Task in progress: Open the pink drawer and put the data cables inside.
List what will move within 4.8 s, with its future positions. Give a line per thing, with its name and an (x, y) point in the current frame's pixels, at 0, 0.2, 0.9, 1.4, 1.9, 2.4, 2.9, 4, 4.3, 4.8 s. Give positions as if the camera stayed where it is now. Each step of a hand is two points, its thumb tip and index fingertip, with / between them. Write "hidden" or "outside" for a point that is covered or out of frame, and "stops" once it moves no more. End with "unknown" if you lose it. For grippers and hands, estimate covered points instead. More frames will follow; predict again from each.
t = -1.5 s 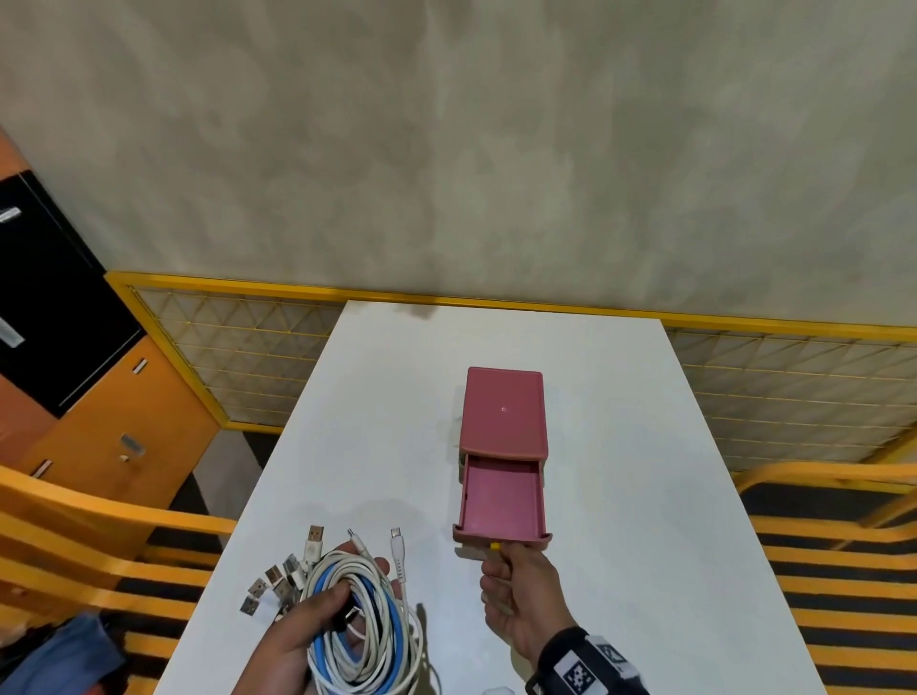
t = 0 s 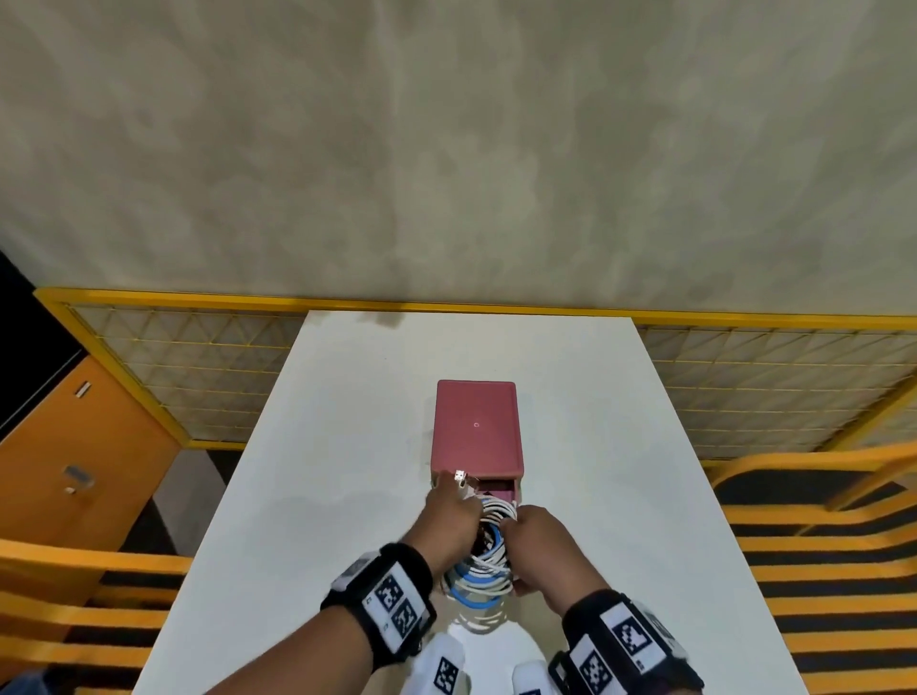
bundle of white and blue data cables: (481, 552) (483, 549) (474, 534) (481, 512) (483, 513) (476, 521) (480, 507) stops
pink drawer with yellow handle: (494, 513) (494, 513) (494, 513) (494, 513) (494, 513) (494, 513) (472, 501) (476, 506) (475, 499) (473, 497)
left hand: (474, 506)/(472, 491) (455, 515)/(462, 468) (482, 527)/(481, 490) (473, 567)/(473, 516) (474, 559)/(472, 522) (465, 603)/(477, 534) (458, 581)/(476, 519) (467, 570)/(473, 520) (467, 552)/(474, 496) (461, 550)/(475, 491)
right hand: (503, 523)/(498, 537) (501, 519)/(498, 512) (499, 504)/(492, 507) (481, 521)/(488, 489) (489, 541)/(501, 524) (477, 586)/(501, 520) (485, 555)/(489, 493) (504, 558)/(498, 501) (497, 539)/(495, 491) (498, 549)/(502, 495)

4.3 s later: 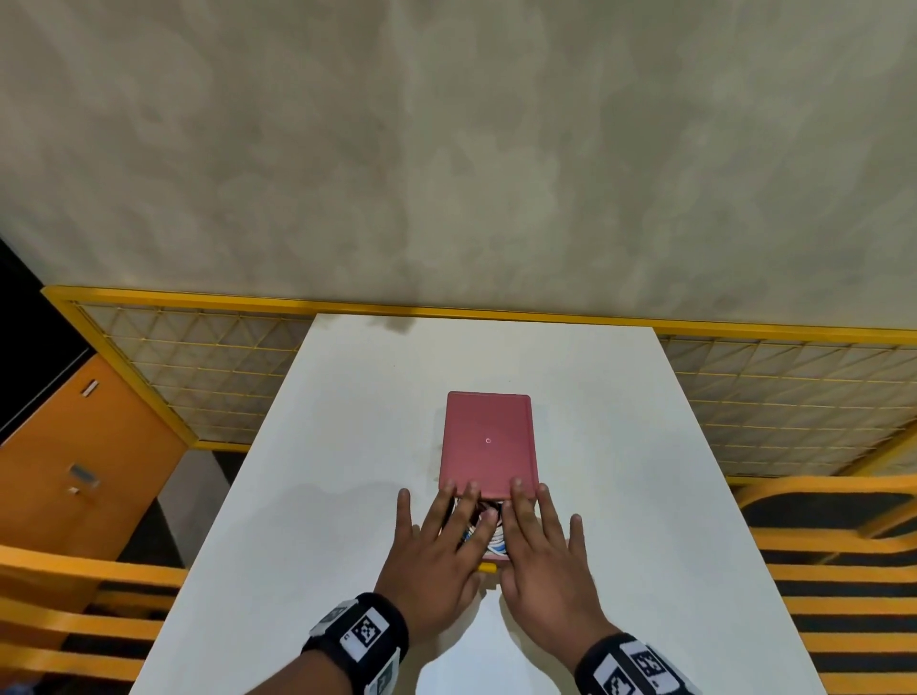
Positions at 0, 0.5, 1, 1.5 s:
bundle of white and blue data cables: (493, 535) (495, 531) (493, 520) (487, 502)
pink drawer with yellow handle: (489, 539) (489, 538) (487, 531) (486, 505)
left hand: (476, 584)/(484, 520) (470, 582)/(486, 515) (482, 564)/(472, 483) (449, 518)/(465, 484)
right hand: (509, 570)/(507, 516) (510, 582)/(515, 520) (513, 551)/(516, 496) (521, 519)/(520, 481)

